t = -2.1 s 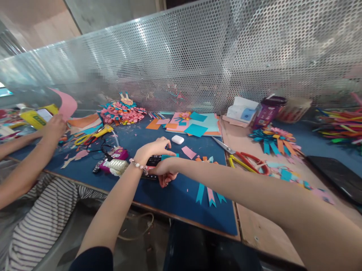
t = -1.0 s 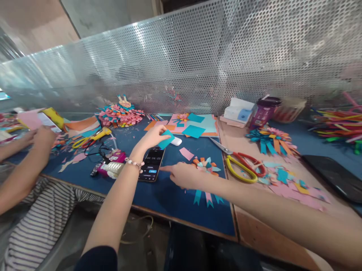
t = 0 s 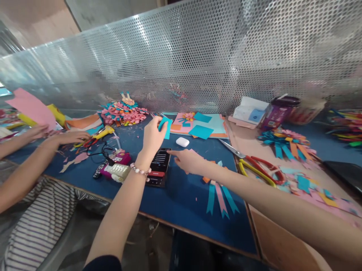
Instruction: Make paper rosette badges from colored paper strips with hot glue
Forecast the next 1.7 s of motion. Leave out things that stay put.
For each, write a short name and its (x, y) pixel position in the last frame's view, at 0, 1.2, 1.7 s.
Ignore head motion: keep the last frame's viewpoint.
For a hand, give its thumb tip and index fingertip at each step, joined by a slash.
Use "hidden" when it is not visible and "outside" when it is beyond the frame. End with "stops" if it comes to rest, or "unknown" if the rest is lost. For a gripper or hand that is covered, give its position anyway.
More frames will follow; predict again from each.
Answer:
right hand: (178, 159)/(169, 151) (174, 158)/(166, 157) (173, 158)/(166, 158)

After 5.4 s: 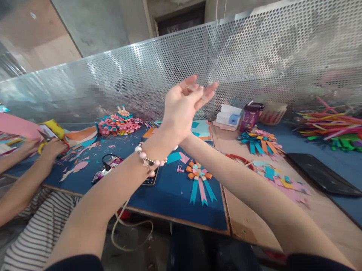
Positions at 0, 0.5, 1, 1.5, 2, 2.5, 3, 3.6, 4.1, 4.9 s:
yellow hot glue gun: hidden (217, 146) (253, 166) (260, 167) (261, 172) (320, 197) (331, 191) (291, 182) (274, 177) (263, 183)
left hand: (196, 86)/(199, 80) (246, 107)/(250, 89) (204, 147)/(204, 148) (218, 156)/(216, 158) (210, 149)/(208, 151) (223, 147)/(220, 149) (253, 151)/(255, 149) (177, 157)/(179, 155) (176, 158)/(178, 151) (196, 182)/(201, 178)

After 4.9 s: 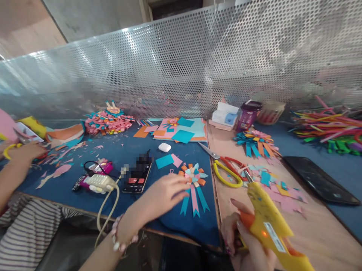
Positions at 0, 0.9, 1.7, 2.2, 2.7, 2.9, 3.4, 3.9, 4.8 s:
yellow hot glue gun: (269, 228) (225, 204) (224, 201) (225, 202) (226, 203) (226, 204) (222, 201) (215, 196) (214, 178)
pink and teal paper ribbon tail: (195, 202) (193, 210) (194, 210) (194, 211) (193, 211) (193, 210) (194, 209) (194, 209) (192, 206)
left hand: (187, 192)/(192, 186) (191, 233)/(195, 217) (192, 229)/(197, 215) (191, 230)/(197, 216) (193, 231)/(197, 216) (193, 231)/(196, 216) (193, 232)/(197, 215) (194, 230)/(198, 215) (192, 217)/(194, 211)
right hand: (238, 217)/(230, 208) (214, 208)/(219, 228) (213, 206)/(215, 211) (214, 207)/(212, 206) (216, 208)/(220, 216) (215, 211)/(214, 213) (215, 212)/(218, 220) (214, 206)/(227, 219) (209, 191)/(224, 203)

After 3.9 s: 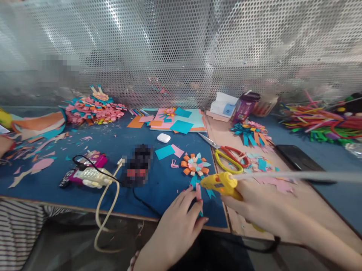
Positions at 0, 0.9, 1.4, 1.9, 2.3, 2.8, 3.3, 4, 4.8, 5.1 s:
yellow hot glue gun: (223, 184) (223, 166) (202, 122) (103, 98) (105, 117) (107, 138) stops
teal paper ribbon tail: (210, 193) (210, 193) (210, 193) (210, 193) (210, 193) (210, 193) (214, 187) (218, 182) stops
left hand: (203, 217)/(206, 203) (204, 206)/(204, 200) (213, 163)/(205, 159) (119, 102)/(125, 109) unknown
right hand: (225, 194)/(239, 204) (222, 179)/(237, 189) (199, 122)/(194, 139) (185, 132)/(187, 142) (220, 169)/(214, 170) (222, 185)/(209, 185) (220, 186)/(209, 187) (224, 184)/(216, 187) (219, 173)/(210, 170) (213, 171)/(206, 167)

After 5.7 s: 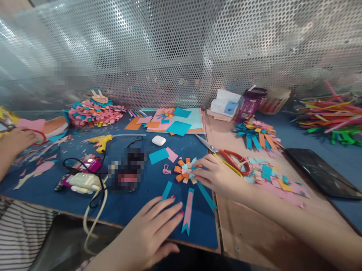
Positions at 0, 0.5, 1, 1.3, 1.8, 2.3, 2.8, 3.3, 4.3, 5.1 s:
pink and teal paper ribbon tail: (188, 211) (190, 206) (192, 204) (192, 203) (193, 203) (192, 204) (192, 204) (192, 204) (193, 206) (189, 190)
left hand: (174, 244)/(182, 215) (191, 243)/(193, 214) (194, 235)/(195, 208) (194, 235)/(195, 206) (194, 233)/(194, 207) (194, 234)/(194, 208) (194, 235)/(194, 207) (190, 232)/(191, 205) (164, 216)/(168, 200) (161, 199)/(167, 185)
right hand: (195, 177)/(191, 175) (194, 174)/(192, 176) (195, 181)/(192, 181) (194, 182)/(193, 182) (195, 183)/(193, 183) (195, 183)/(194, 184) (196, 184)/(191, 183) (195, 189)/(190, 188) (196, 183)/(188, 182) (198, 173)/(189, 169)

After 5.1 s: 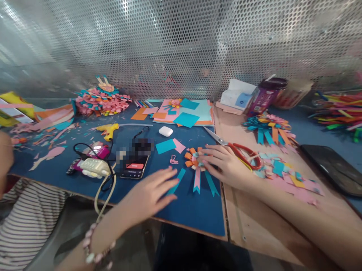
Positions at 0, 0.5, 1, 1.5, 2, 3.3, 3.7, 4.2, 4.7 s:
yellow hot glue gun: (108, 130) (114, 130) (115, 101) (206, 133) (238, 191) (208, 177) (197, 183) (194, 175) (192, 172)
left hand: (169, 188)/(175, 175) (127, 129)/(125, 126) (122, 100)/(105, 92) (197, 155)/(183, 119) (175, 202)/(170, 192) (173, 197)/(177, 177) (173, 204)/(180, 189) (168, 198)/(182, 188) (169, 202)/(182, 188)
right hand: (207, 165)/(199, 161) (208, 165)/(201, 162) (204, 166)/(201, 169) (199, 122)/(186, 126) (225, 174)/(208, 180) (205, 176)/(200, 186) (199, 185)/(202, 202) (198, 183)/(205, 201) (198, 181)/(205, 202)

